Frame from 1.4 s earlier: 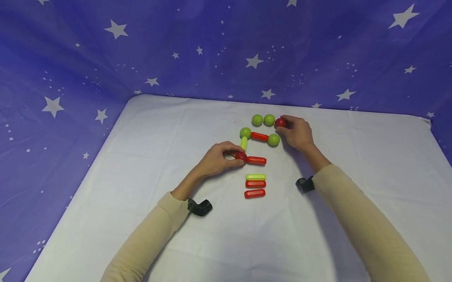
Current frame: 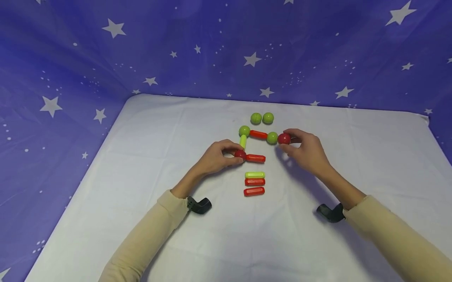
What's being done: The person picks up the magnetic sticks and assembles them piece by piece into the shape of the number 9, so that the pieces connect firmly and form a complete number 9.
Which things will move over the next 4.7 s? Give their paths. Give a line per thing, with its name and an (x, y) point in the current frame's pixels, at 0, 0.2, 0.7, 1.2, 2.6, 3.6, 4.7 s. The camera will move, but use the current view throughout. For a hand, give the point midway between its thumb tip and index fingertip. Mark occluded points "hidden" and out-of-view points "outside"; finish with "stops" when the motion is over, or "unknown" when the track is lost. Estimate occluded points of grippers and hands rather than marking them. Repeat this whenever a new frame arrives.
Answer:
red magnetic ball: (284, 139) (281, 148) (274, 158) (272, 159) stops
right hand: (282, 140) (279, 149) (272, 158) (269, 160) (269, 163) (257, 175) (257, 177)

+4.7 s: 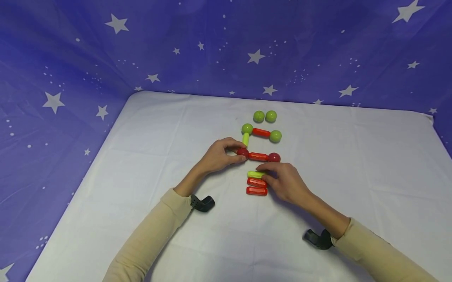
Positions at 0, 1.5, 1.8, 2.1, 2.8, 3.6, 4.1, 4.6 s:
yellow-green magnetic stick: (258, 175) (280, 175) (286, 163) (288, 159) (280, 145) (277, 143) stops
right hand: (259, 176) (280, 177) (286, 167) (287, 159) (278, 145) (277, 143) stops

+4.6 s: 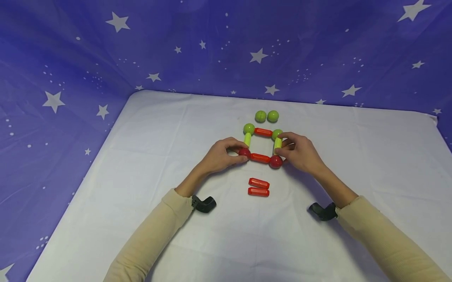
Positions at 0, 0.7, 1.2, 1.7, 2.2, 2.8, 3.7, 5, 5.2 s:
red magnetic stick: (259, 183) (259, 183) (259, 183) (259, 183) (259, 183) (259, 183) (259, 183) (282, 183) (280, 182)
right hand: (277, 145) (276, 144) (276, 144) (276, 144) (279, 142) (272, 161) (261, 183) (278, 183) (277, 182)

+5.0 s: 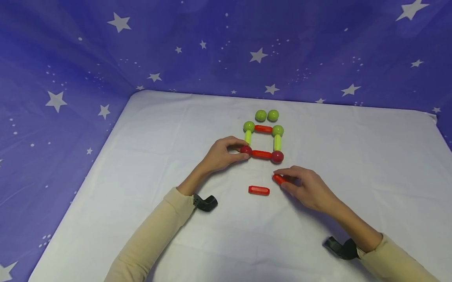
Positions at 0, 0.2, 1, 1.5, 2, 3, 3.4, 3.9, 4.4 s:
red magnetic stick: (282, 182) (280, 180) (279, 181) (278, 177) (277, 172) stops
right hand: (278, 182) (277, 180) (274, 178) (274, 175) (273, 172) (274, 171) (274, 171) (289, 123) (273, 111)

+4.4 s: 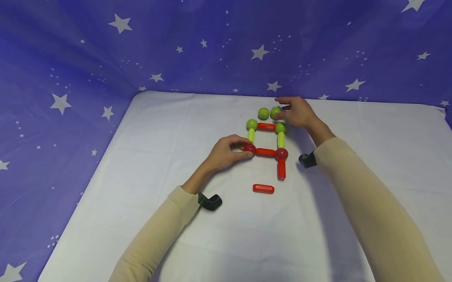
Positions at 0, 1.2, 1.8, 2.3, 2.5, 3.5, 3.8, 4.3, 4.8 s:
green magnetic ball: (275, 113) (275, 112) (280, 114) (279, 132) (279, 141) (288, 186) (286, 187) stops
right hand: (275, 108) (275, 111) (278, 114) (276, 133) (277, 142) (285, 189) stops

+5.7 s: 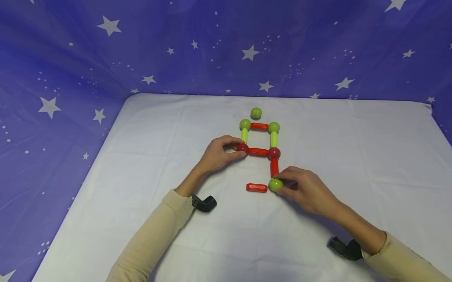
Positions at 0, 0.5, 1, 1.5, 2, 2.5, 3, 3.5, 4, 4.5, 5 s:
left hand: (244, 149) (241, 149) (256, 186) (251, 189) (252, 188) (253, 183) (253, 186) (255, 184) stops

